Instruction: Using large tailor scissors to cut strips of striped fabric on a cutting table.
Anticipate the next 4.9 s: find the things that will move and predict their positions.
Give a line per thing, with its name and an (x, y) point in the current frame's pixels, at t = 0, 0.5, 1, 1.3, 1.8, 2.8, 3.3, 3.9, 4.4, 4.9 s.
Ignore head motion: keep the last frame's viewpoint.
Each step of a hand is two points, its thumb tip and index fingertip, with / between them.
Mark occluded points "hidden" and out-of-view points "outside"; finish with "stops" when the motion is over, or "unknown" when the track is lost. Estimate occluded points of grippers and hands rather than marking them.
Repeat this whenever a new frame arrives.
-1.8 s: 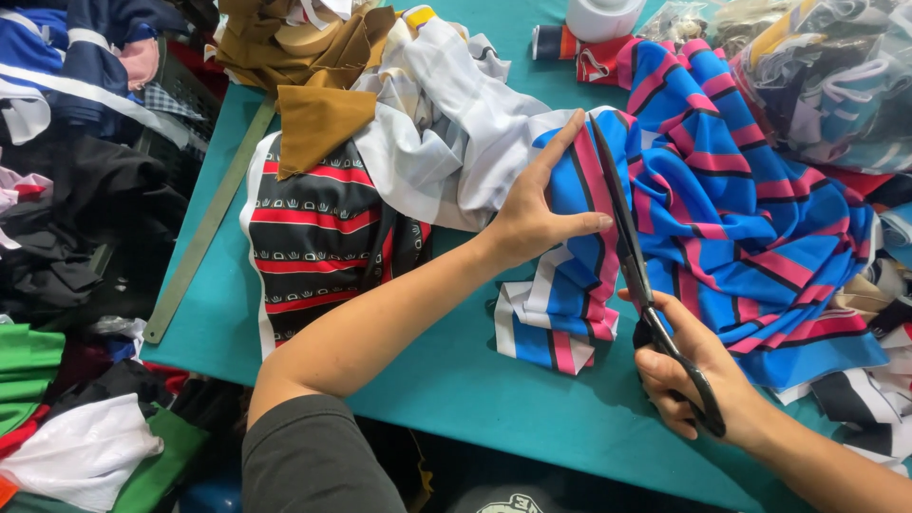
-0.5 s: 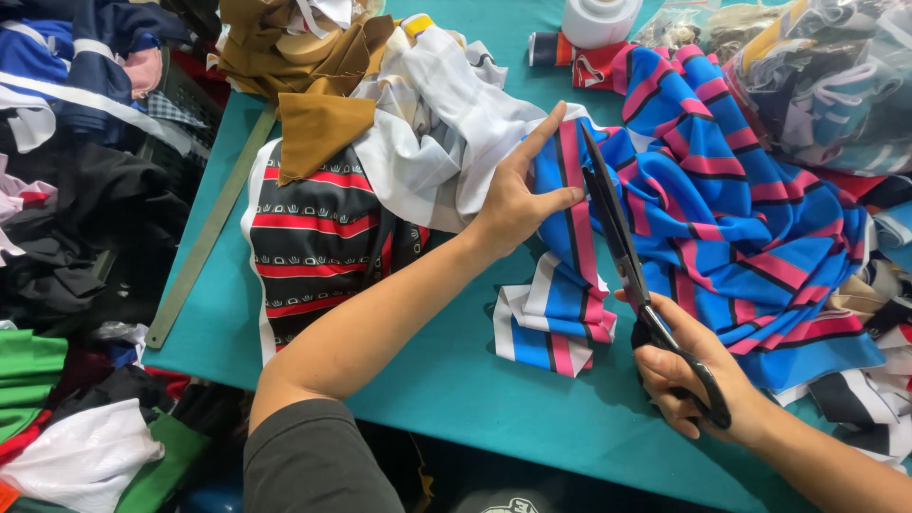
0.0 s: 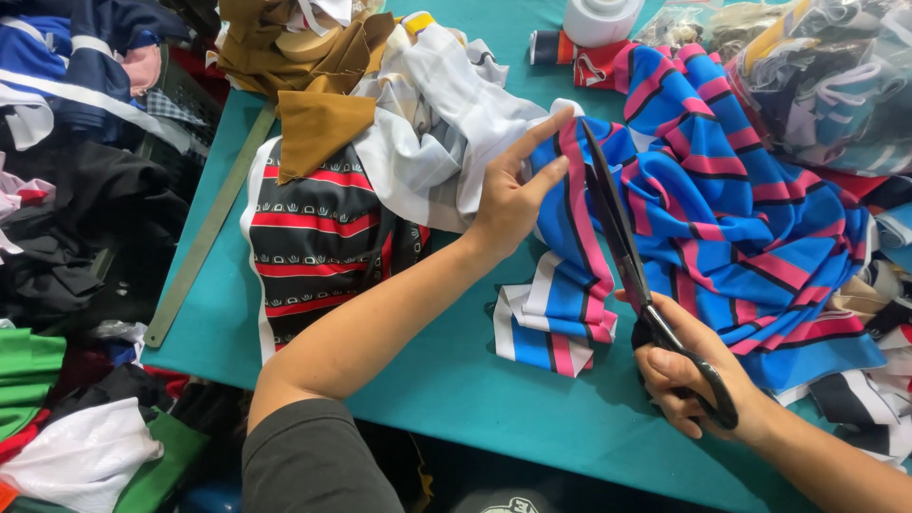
large black tailor scissors: (634, 286) (632, 287) (636, 287) (636, 287) (639, 286) (640, 283) (640, 283) (656, 281) (813, 269) (677, 153)
blue and pink striped fabric: (705, 238) (705, 238) (704, 238) (704, 239) (702, 237) (703, 236) (703, 237) (699, 241) (691, 241) (684, 256)
left hand: (566, 162)/(569, 111) (582, 183)/(556, 106) (601, 208)/(567, 113) (602, 210)/(568, 115) (607, 217)/(571, 120) (616, 230)/(582, 129) (618, 236)/(586, 134) (537, 148)/(549, 120) (557, 169)/(581, 144) (571, 178)/(594, 169)
right hand: (651, 357)/(617, 293) (649, 362)/(616, 294) (643, 360)/(620, 294) (630, 357)/(617, 294) (639, 358)/(622, 295) (630, 355)/(619, 295) (632, 353)/(622, 292) (648, 356)/(646, 276) (790, 375)/(829, 270) (667, 230)/(708, 162)

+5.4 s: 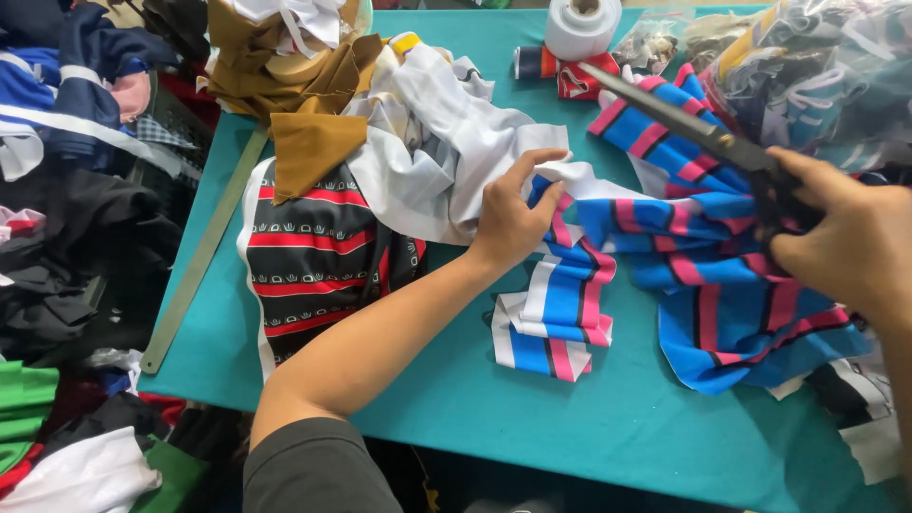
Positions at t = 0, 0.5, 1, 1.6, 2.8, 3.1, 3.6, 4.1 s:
large black tailor scissors: (734, 148) (761, 100) (652, 156) (704, 152) (727, 142) (744, 134) (776, 138) (764, 142)
blue and pink striped fabric: (705, 249) (695, 239) (678, 259) (700, 266) (733, 313) (719, 239) stops
left hand: (563, 185)/(564, 154) (570, 200)/(558, 139) (611, 298)/(596, 279) (604, 252)/(604, 270) (753, 291)/(759, 289) (766, 295)/(748, 297) (772, 313)/(747, 319) (768, 323)/(814, 301)
right hand: (771, 232)/(773, 145) (735, 180)/(776, 92) (700, 227)/(691, 153) (715, 222)/(742, 162) (723, 212)/(755, 154) (725, 215)/(759, 154) (736, 208)/(770, 151) (753, 214)/(774, 151)

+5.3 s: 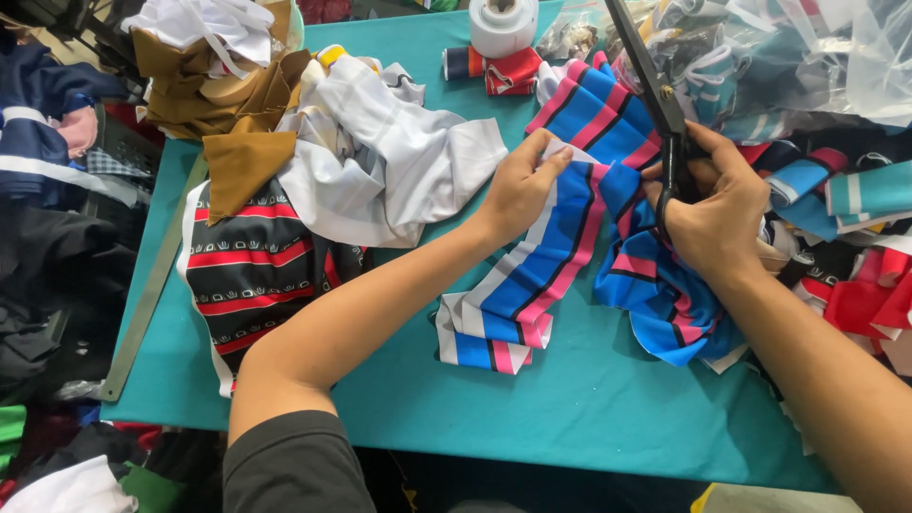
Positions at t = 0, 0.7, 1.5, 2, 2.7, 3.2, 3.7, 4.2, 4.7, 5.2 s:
large black tailor scissors: (667, 111) (573, 176) (655, 146) (576, 189) (533, 248) (531, 230) (509, 210) (520, 209) (501, 203) (520, 203)
blue and pink striped fabric: (634, 228) (634, 224) (617, 205) (635, 199) (638, 207) (634, 194) (603, 188) (616, 190) (621, 176) (624, 201)
left hand: (568, 151)/(558, 169) (554, 195)/(548, 127) (528, 207)/(570, 204) (560, 217)/(573, 198) (562, 241)/(554, 238) (555, 226)/(547, 223) (527, 195)/(522, 193) (544, 203)/(540, 210) (521, 184)/(522, 189) (543, 201)/(534, 209)
right hand: (645, 183)/(681, 121) (595, 221)/(608, 167) (614, 238)/(635, 189) (577, 279)/(571, 201) (589, 276)/(576, 220) (581, 284)/(563, 206) (584, 234)/(540, 180) (584, 263)/(569, 203) (585, 227)/(542, 176) (541, 290)/(548, 231)

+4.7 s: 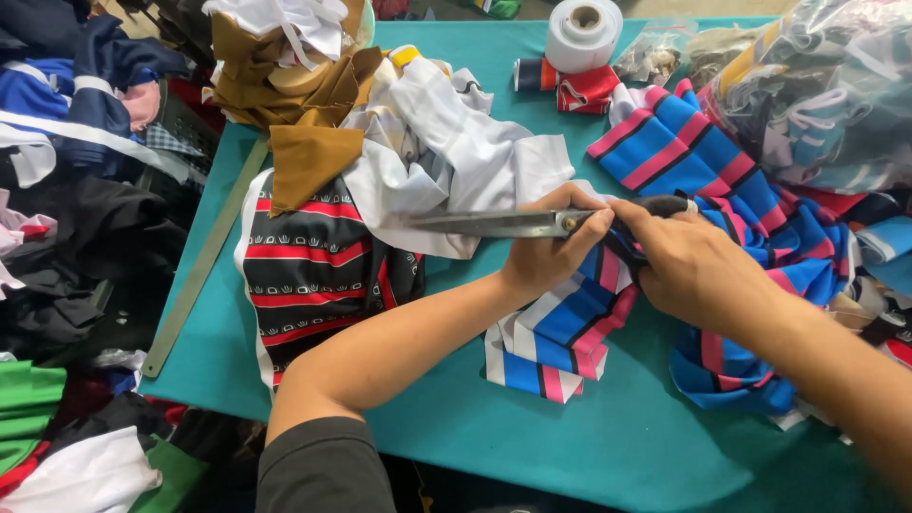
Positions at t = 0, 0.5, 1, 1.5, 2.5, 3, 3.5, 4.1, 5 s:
large black tailor scissors: (569, 224) (591, 226) (630, 184) (693, 205) (735, 180) (699, 243) (688, 264) (698, 274) (662, 275)
blue and pink striped fabric: (712, 214) (713, 240) (689, 246) (674, 248) (685, 254) (678, 262) (673, 269) (675, 254) (694, 250)
left hand: (607, 211)/(604, 216) (626, 230)/(611, 237) (606, 214)/(623, 217) (617, 219)/(633, 215) (601, 225)/(625, 225) (577, 187)/(603, 170) (573, 181)/(586, 150) (574, 185)/(585, 140) (578, 160)/(568, 124)
right hand: (657, 259)/(617, 201) (605, 319)/(617, 259) (632, 257)/(663, 195) (671, 279)/(691, 220) (718, 272)/(748, 207) (793, 308)/(682, 258) (803, 321)/(702, 266) (827, 317)/(687, 275) (749, 345)/(646, 285)

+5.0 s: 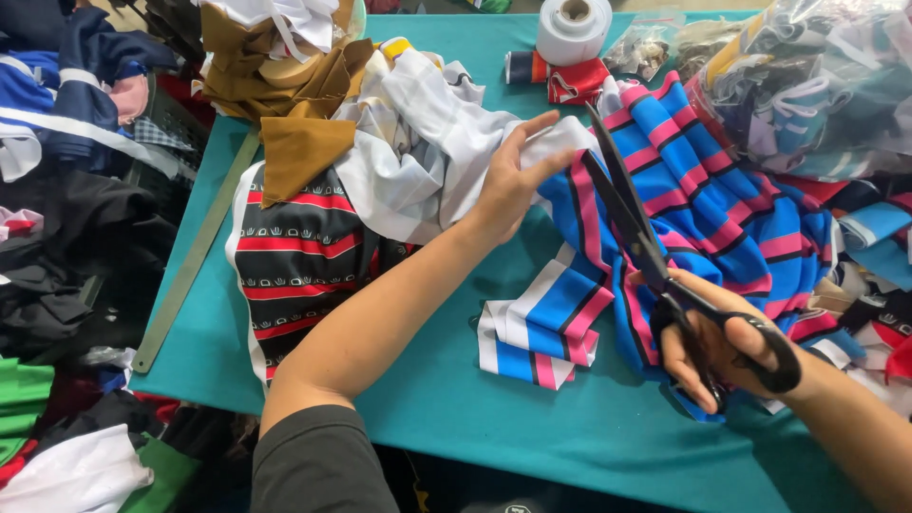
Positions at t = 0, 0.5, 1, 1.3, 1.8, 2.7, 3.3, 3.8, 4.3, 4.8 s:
large black tailor scissors: (650, 262) (632, 274) (632, 276) (637, 274) (637, 271) (636, 267) (634, 266) stops
left hand: (567, 151)/(558, 117) (555, 137)/(553, 142) (552, 138)/(547, 147) (533, 126)/(535, 130) (533, 143)/(554, 122) (574, 164)/(573, 165) (575, 161)/(587, 157) (579, 156)/(592, 158) (584, 157)/(595, 156) (582, 153)/(593, 150)
right hand: (734, 326)/(634, 274) (687, 337)/(619, 280) (690, 334)/(630, 278) (695, 329)/(624, 280) (696, 329)/(628, 275) (679, 336)/(616, 279) (668, 352)/(614, 284) (661, 360)/(615, 284) (649, 349)/(615, 284) (632, 339)/(612, 284)

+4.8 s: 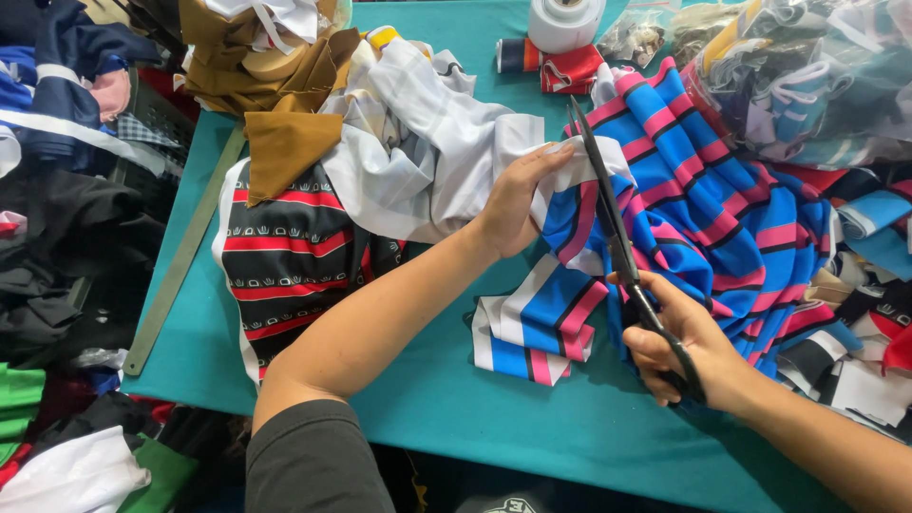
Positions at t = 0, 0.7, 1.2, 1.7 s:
left hand: (576, 145)/(587, 141) (578, 156)/(593, 151) (588, 163)/(603, 154) (590, 177)/(614, 170)

